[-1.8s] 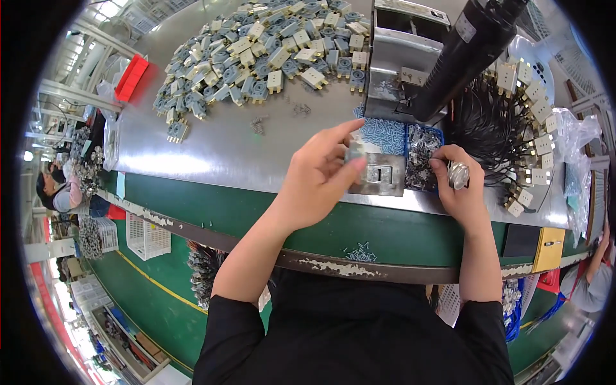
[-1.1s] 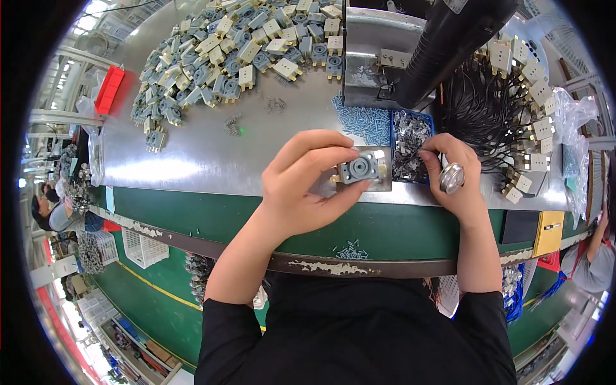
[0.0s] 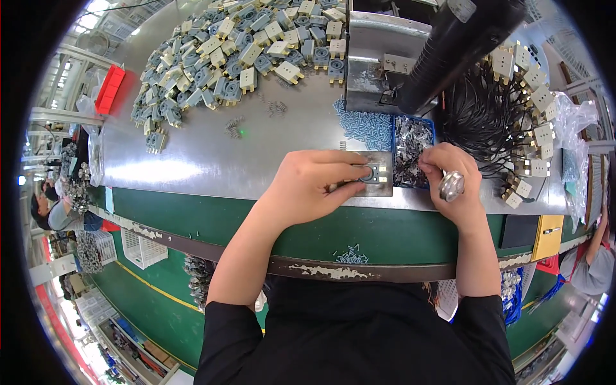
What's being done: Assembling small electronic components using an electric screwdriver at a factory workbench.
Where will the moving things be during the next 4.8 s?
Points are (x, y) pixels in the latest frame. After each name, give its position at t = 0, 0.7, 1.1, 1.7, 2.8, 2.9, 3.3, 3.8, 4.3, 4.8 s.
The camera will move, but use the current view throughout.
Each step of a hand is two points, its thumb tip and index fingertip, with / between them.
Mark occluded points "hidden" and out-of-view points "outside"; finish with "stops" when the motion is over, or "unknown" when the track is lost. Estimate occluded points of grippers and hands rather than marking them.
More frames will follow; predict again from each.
round shiny metal cap: (451, 186) (426, 206) (413, 207) (422, 164) (370, 175) (372, 175) stops
small metal coil spring: (343, 145) (327, 147) (346, 147) (362, 173) hidden hidden hidden hidden hidden hidden
left hand: (356, 182)/(365, 170) (323, 153)/(324, 144) (337, 156)/(347, 139) (365, 182)/(368, 169) (370, 188)/(365, 165) (371, 188)/(366, 165) (374, 187)/(372, 164) stops
right hand: (423, 161)/(426, 161) (432, 199)/(428, 194) (427, 203)/(423, 201) (431, 180)/(424, 172) (391, 174)/(392, 170) (392, 174)/(394, 170) (398, 178)/(398, 175) (401, 165)/(395, 159) (405, 149)/(395, 141) (395, 161)/(390, 141)

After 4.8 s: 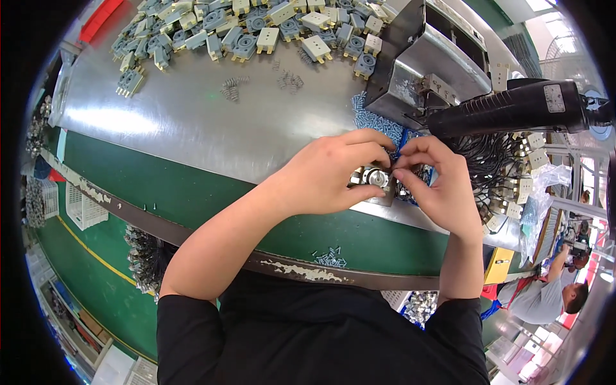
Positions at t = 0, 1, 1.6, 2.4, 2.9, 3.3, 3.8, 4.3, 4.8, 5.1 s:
black electric screwdriver: (510, 110) (510, 110) (510, 107) (525, 77) (523, 80) (509, 156) (496, 171) (482, 194) (512, 173) (526, 95)
right hand: (400, 174)/(402, 153) (391, 176)/(394, 167) (551, 141)/(497, 60) (577, 102)/(514, 28) (574, 105)/(510, 30) (588, 220)/(496, 93) (558, 241)/(503, 83) (523, 279)/(499, 142) (582, 246)/(511, 120) (590, 139)/(525, 43)

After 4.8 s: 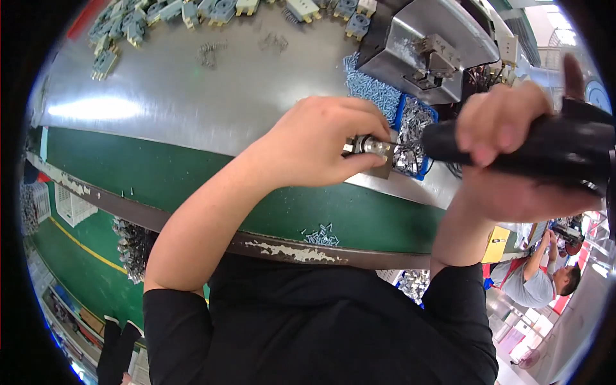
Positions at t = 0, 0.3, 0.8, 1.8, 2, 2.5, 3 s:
black electric screwdriver: (525, 146) (533, 68) (527, 56) (493, 124) (486, 124) (478, 141) (474, 143)
left hand: (365, 158)/(377, 141) (363, 163)/(373, 143) (365, 163)/(374, 142) (375, 163)/(377, 141) (375, 166)/(374, 143) (370, 162)/(371, 139) (367, 162)/(369, 139)
right hand: (593, 233)/(530, 87) (603, 123)/(534, 17) (583, 98)/(542, 26) (591, 254)/(482, 8) (581, 255)/(490, 15) (559, 240)/(510, 54) (550, 256)/(497, 47)

